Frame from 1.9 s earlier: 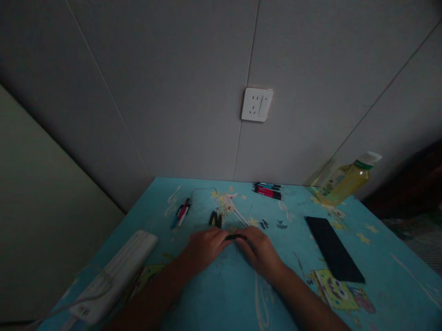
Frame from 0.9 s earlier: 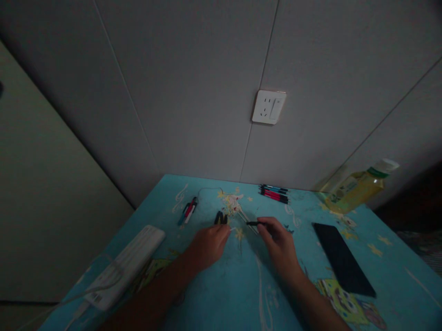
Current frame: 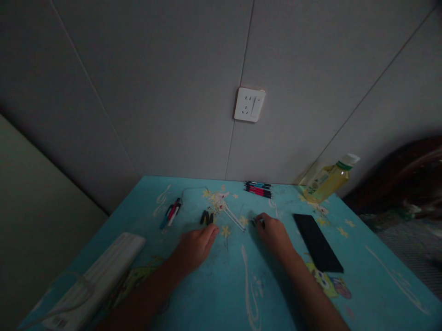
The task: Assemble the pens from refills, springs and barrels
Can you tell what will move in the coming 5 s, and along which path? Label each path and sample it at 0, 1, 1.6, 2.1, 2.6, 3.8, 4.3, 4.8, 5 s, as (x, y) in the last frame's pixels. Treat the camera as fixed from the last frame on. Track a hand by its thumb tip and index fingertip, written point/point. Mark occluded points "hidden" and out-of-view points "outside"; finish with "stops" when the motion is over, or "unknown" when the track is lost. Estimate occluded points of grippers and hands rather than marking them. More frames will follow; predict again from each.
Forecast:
black pen grip: (262, 222) hidden hidden (230, 239) (232, 236) (227, 236) stops
left hand: (215, 233)/(217, 234) (222, 234)/(220, 246) (225, 233)/(225, 243) (226, 237)/(226, 243) (226, 236)/(227, 240) (219, 239)/(219, 243) (217, 241)/(223, 236) (220, 241)/(224, 235) (220, 243)/(224, 237)
right hand: (261, 222)/(258, 220) (226, 245)/(225, 246) (243, 222)/(234, 224) (236, 231)/(227, 223) (236, 231)/(228, 222) (228, 239)/(223, 234) (229, 242)/(226, 239) (231, 241)/(227, 237) (232, 242)/(227, 241)

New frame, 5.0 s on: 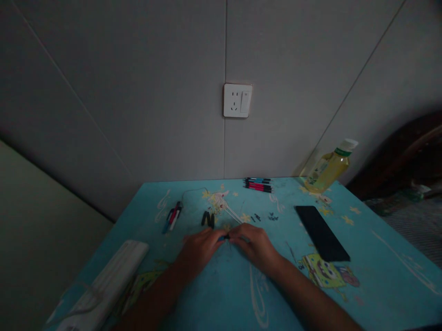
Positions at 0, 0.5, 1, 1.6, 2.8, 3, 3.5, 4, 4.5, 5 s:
blue pen barrel: (222, 238) (220, 238) (225, 243) (228, 242) (226, 238) (224, 233) (222, 232) (224, 235) (219, 227) (220, 228)
black pen grip: (229, 237) (228, 235) (235, 233) (239, 237) (236, 237) (235, 233) (234, 231) (234, 234) (231, 223) (231, 224)
left hand: (222, 242)/(226, 236) (225, 242)/(227, 237) (225, 245)/(231, 236) (229, 248)/(236, 239) (219, 242)/(227, 234) (217, 239)/(224, 230) (217, 238)/(225, 229) (218, 239)/(225, 230) (215, 234)/(220, 225) (216, 235)/(221, 226)
right hand: (232, 241)/(228, 241) (231, 238)/(228, 238) (238, 233)/(235, 231) (238, 239)/(240, 238) (239, 232)/(241, 245) (236, 239)/(233, 232) (236, 236)/(233, 232) (238, 231)/(240, 243) (264, 214)/(263, 213) (273, 218)/(272, 216)

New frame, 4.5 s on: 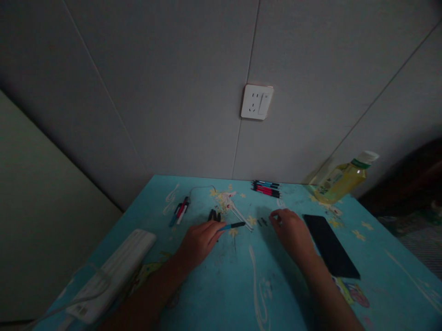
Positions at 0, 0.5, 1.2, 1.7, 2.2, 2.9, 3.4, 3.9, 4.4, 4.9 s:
blue pen barrel: (227, 227) (226, 228) (227, 229) (228, 231) (228, 229) (223, 221) (219, 228) (221, 236) (216, 229) (265, 197)
black pen grip: (238, 224) (238, 225) (239, 227) (239, 228) (239, 227) (235, 230) (227, 244) (221, 256) (223, 244) (278, 201)
small pen tip cone: hidden (283, 223) (249, 225) (247, 227) (248, 225) (241, 240) (235, 251) (225, 266) hidden hidden
left hand: (222, 234)/(227, 225) (223, 235)/(227, 226) (224, 235)/(229, 227) (224, 236)/(229, 228) (224, 236)/(230, 227) (214, 215)/(213, 210) (210, 214)/(211, 206) (218, 219)/(217, 211) (214, 216)/(210, 205) (207, 215)/(210, 212)
right hand: (272, 219)/(271, 218) (280, 224)/(279, 222) (252, 226)/(250, 224) (250, 228)/(248, 227) (251, 227)/(247, 224) (243, 233)/(241, 241) (234, 245)/(235, 268) (228, 247)/(222, 251) (228, 252)/(230, 261) (285, 206)/(283, 202)

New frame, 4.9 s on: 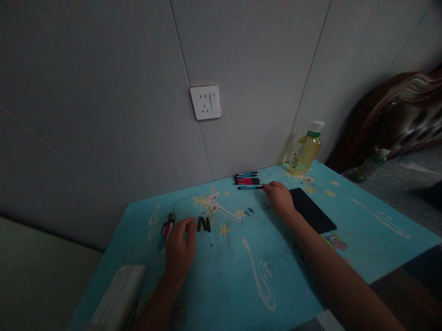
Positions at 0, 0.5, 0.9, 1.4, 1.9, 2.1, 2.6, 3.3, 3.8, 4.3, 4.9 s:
black pen grip: (204, 223) (204, 223) (204, 223) (204, 223) (204, 223) (204, 223) (206, 223) (212, 225) (217, 229) (219, 233) (224, 242)
thin white pen refill: hidden hidden hidden (225, 213) (225, 213) (224, 214) (222, 230) (227, 200) (235, 210) (231, 207) (226, 217)
left hand: (193, 225)/(195, 221) (189, 223)/(192, 219) (197, 226)/(204, 220) (203, 231)/(207, 223) (209, 230)/(210, 218) (209, 233)/(211, 220) (212, 231)/(211, 225) (211, 229)/(214, 223) (217, 232)/(221, 225) (219, 235)/(223, 227) (224, 244)/(229, 238)
right hand: (265, 190)/(263, 187) (260, 184)/(259, 186) (248, 204)/(244, 202) (235, 232)/(226, 226) (239, 227)/(231, 221) (239, 227)/(232, 222) (237, 231)/(234, 231) (230, 207)/(228, 208) (231, 215)/(233, 214) (233, 219)/(231, 215) (235, 226)/(231, 226)

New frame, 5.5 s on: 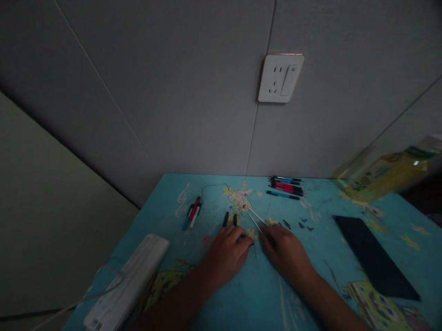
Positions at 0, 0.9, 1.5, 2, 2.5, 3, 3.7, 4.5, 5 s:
white pen barrel with black clip: (195, 215) (198, 205) (214, 210) (219, 211) (224, 213) (229, 215) (245, 222) (248, 229) (226, 221)
left hand: (249, 249)/(256, 245) (202, 216)/(201, 213) (214, 215)/(216, 204) (220, 218)/(224, 204) unknown
right hand: (266, 236)/(260, 233) (278, 227)/(273, 226) (274, 225)/(268, 222) (245, 200)/(245, 201) (259, 211)/(257, 212) (260, 223)/(253, 221) (265, 225)/(259, 215) (265, 228)/(261, 225) (270, 210)/(267, 205)

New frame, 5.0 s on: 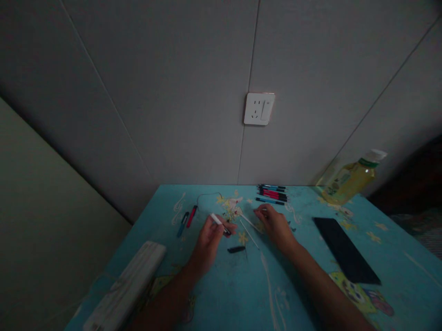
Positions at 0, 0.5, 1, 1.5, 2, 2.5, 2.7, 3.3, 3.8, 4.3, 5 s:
white pen barrel with black clip: (219, 223) (211, 220) (221, 230) (222, 227) (219, 217) (225, 226) (225, 229) (227, 232) hidden hidden hidden
thin white pen refill: (249, 234) (249, 234) (249, 234) (248, 231) (247, 235) (242, 229) (243, 229) (243, 232) (240, 242) (241, 246) (234, 229)
left hand: (225, 226)/(226, 224) (216, 221)/(221, 220) (225, 231)/(232, 225) (224, 226)/(230, 222) (220, 223)/(222, 214) (228, 232)/(232, 223) (227, 232)/(231, 224) (232, 237)/(236, 230) (237, 247)/(233, 246) (238, 252)/(234, 250) (228, 235)/(226, 239)
right hand: (258, 214)/(256, 209) (246, 205)/(242, 205) (247, 208)/(243, 199) (255, 245)/(256, 247) (263, 243)/(262, 247) (259, 234)/(249, 232) (260, 232)/(252, 232) (260, 234)/(252, 232) (251, 244)/(243, 242) (249, 247)/(246, 250) (257, 237)/(251, 232)

